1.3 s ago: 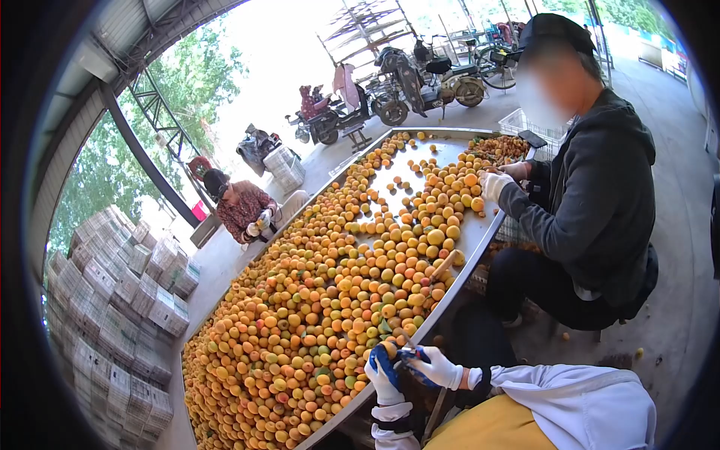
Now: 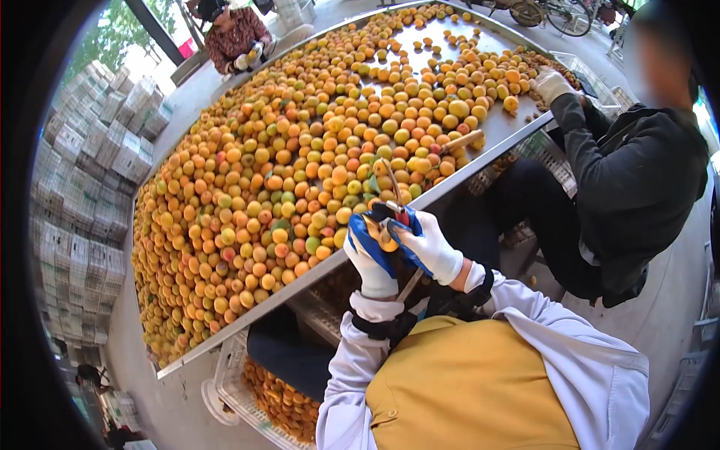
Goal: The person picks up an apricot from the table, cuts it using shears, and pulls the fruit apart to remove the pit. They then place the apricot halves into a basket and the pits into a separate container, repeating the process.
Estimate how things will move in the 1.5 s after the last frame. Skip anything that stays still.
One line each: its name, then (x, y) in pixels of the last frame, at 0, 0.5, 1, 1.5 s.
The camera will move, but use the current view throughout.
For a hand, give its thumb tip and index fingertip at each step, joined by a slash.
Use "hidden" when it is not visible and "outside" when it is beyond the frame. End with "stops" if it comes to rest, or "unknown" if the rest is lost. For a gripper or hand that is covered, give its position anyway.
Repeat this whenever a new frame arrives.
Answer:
red-handled cutting tool: (398, 209) (380, 186) (403, 147) (444, 144)
orange apricot: (380, 228) (353, 224) (355, 226) (367, 218)
left hand: (357, 220)/(375, 219) (327, 221)/(353, 212) (343, 218)/(364, 214) (373, 223)/(370, 200)
right hand: (389, 226)/(381, 218) (372, 211)/(362, 198) (390, 161)/(373, 165) (424, 149)/(410, 157)

